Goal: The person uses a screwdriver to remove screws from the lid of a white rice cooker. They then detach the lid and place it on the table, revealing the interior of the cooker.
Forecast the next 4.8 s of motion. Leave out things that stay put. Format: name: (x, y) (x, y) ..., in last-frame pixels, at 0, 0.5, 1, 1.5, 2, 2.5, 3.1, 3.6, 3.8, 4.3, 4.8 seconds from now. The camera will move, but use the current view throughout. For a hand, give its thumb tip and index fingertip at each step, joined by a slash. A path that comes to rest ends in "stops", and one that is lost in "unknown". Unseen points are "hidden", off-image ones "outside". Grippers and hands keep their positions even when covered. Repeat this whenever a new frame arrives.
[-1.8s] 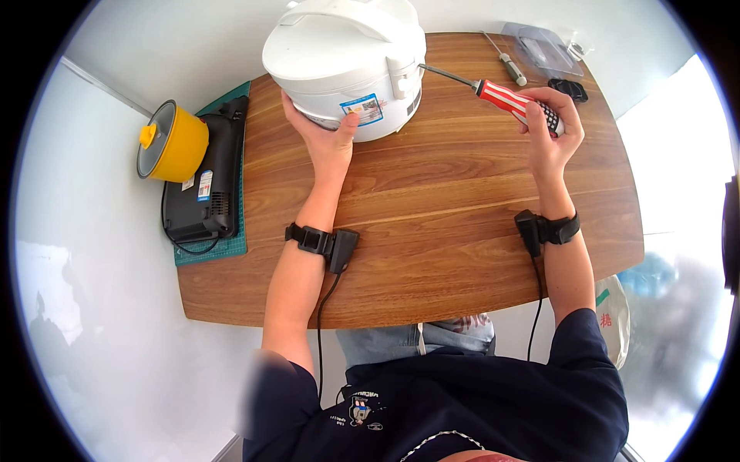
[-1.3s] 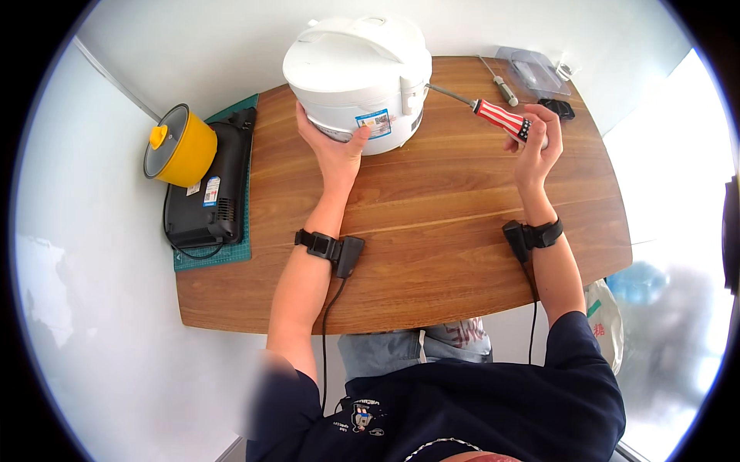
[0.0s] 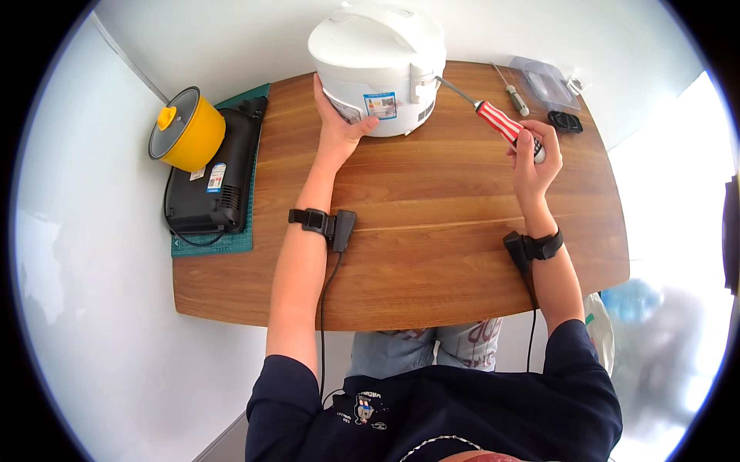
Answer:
stars-and-stripes screwdriver: (494, 118) (493, 112) (495, 119) (487, 111) (484, 111) (489, 106) stops
right hand: (520, 128)/(520, 127) (519, 121)/(523, 120) (519, 130)/(524, 126) (506, 128)/(516, 120) (491, 135)/(508, 116) (507, 123)/(512, 113) (506, 127)/(517, 107) (508, 124)/(519, 104) (508, 123)/(527, 100) stops

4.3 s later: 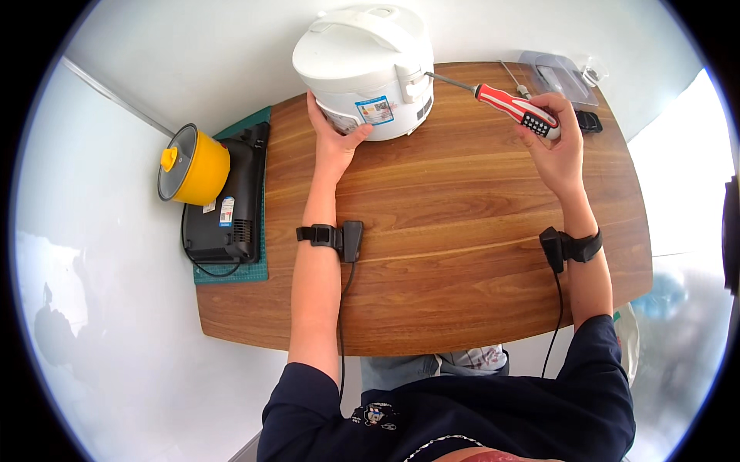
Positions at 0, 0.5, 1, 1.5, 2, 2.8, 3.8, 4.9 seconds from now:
right hand: (520, 115)/(533, 89) (516, 114)/(530, 85) (505, 123)/(512, 87) (512, 116)/(528, 81) (527, 107)/(530, 77) (530, 107)/(530, 81) (515, 119)/(520, 102) (516, 120)/(520, 109)

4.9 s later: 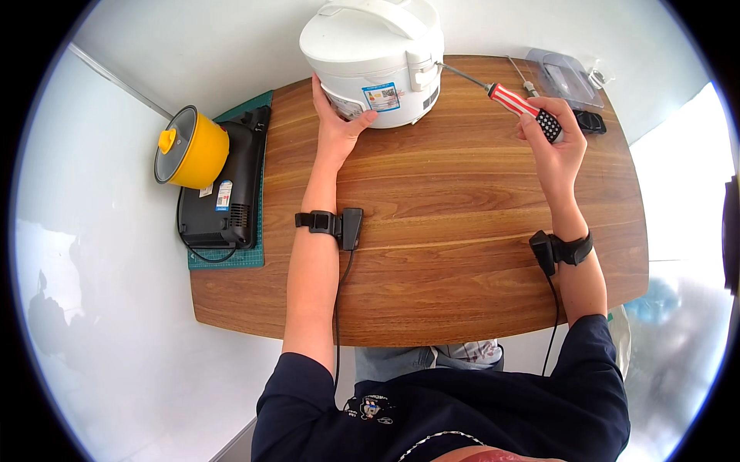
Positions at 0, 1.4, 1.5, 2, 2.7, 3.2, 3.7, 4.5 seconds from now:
stars-and-stripes screwdriver: (506, 99) (504, 99) (498, 102) (503, 97) (501, 94) (517, 98) (530, 99) (538, 100)
small metal screw: (437, 62) (436, 62) (434, 62) (434, 62) (445, 66) hidden hidden (512, 112)
left hand: (382, 115)/(317, 76) (381, 114)/(317, 76) (380, 114)/(316, 76) (365, 96)/(286, 70) (423, 64)/(430, 65) (421, 61)/(428, 65) (481, 111)/(479, 109) (514, 104)/(510, 103)
right hand: (524, 115)/(528, 104) (520, 118)/(525, 86) (516, 122)/(517, 94) (516, 116)/(524, 88) (520, 118)/(518, 93) (529, 118)/(527, 100) (542, 119)/(534, 107) (550, 117)/(540, 106)

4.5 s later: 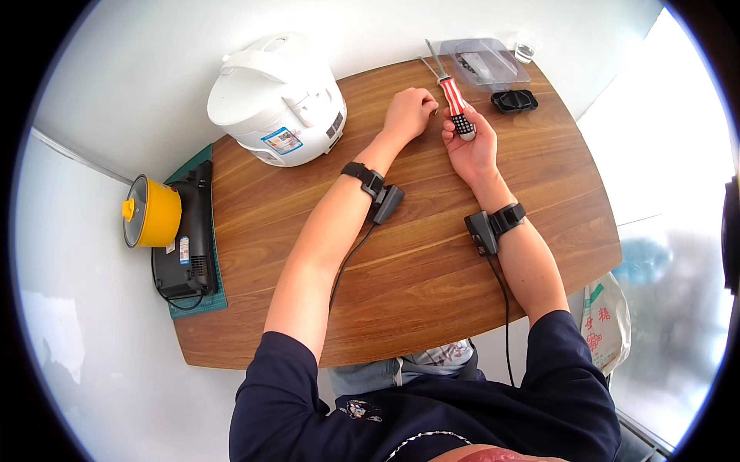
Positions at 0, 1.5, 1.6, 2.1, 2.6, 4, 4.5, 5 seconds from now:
white rice cooker: (280, 102) (280, 102) (280, 102) (282, 103) (283, 106) (263, 123) stops
stars-and-stripes screwdriver: (452, 96) (444, 98) (442, 100) (417, 122) (413, 127) (388, 142) stops
white plastic hinge cover: (310, 107) (310, 107) (310, 107) (310, 107) (310, 107) (295, 138) stops
left hand: (434, 105)/(431, 105) (270, 72)/(271, 59) (258, 67)/(260, 51) (312, 69)/(310, 48) (301, 86)/(308, 65) (299, 150)/(273, 149) (290, 148)/(273, 152) (291, 147)/(274, 149)
right hand: (467, 109)/(456, 101) (450, 114)/(442, 104) (447, 116)/(440, 104) (426, 133)/(428, 118) (424, 138)/(426, 119) (321, 133)/(328, 118) stops

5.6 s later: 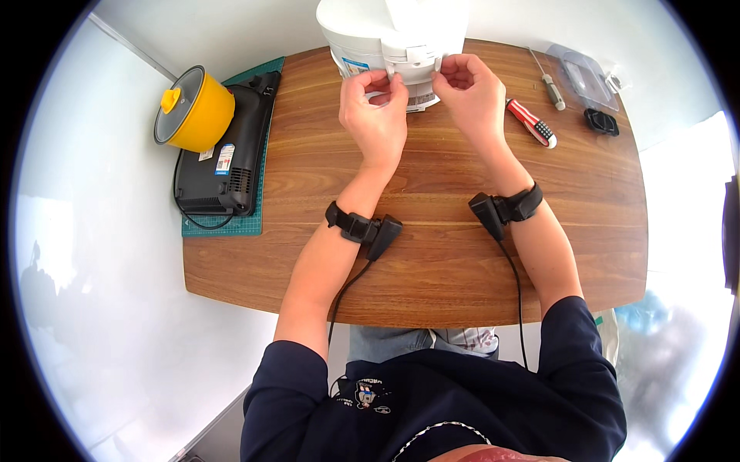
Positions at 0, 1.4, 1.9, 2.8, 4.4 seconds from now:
white plastic hinge cover: (414, 69) (419, 68) (425, 70) (422, 44) (499, 81)
left hand: (400, 78)/(384, 77) (403, 80)/(386, 76) (407, 84)/(396, 75) (411, 62)/(396, 55) (370, 60)/(349, 27)
right hand: (436, 76)/(444, 68) (438, 77)/(448, 64) (442, 76)/(450, 62) (424, 75)/(450, 29) (490, 55)/(498, 43)

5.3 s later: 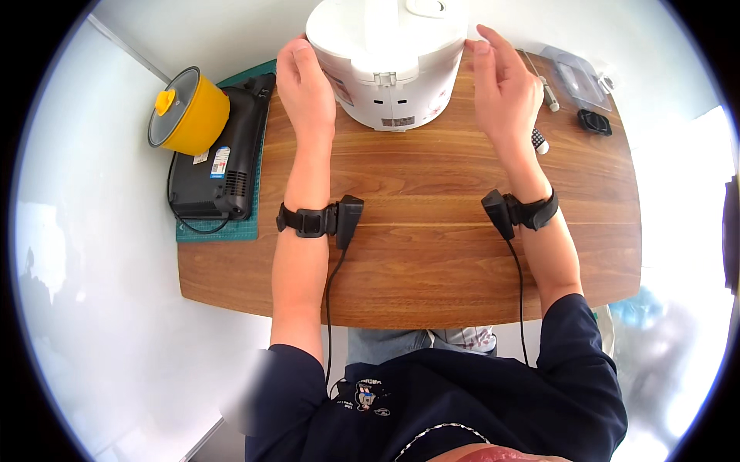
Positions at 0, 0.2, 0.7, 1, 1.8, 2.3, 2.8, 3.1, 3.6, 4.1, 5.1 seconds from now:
white rice cooker: (388, 60) (385, 55) (385, 58) (381, 61) (373, 68) (379, 63) (386, 64) (385, 65) (386, 62) (384, 58) (390, 76)
left hand: (302, 45)/(310, 33) (297, 28)/(320, 23) (326, 20)/(327, 10) (323, 17)/(318, 3) (297, 35)/(300, 1) (382, 90)/(350, 45) (403, 95)/(368, 47) (402, 96)/(370, 47) (402, 96)/(361, 37) (364, 74)/(314, 18) (311, 37)/(315, 22)
right hand: (475, 44)/(479, 34) (475, 17)/(472, 20) (467, 8)/(462, 9) (470, 7)/(471, 1) outside outside outside outside outside outside/(459, 1) (407, 124)/(480, 64)

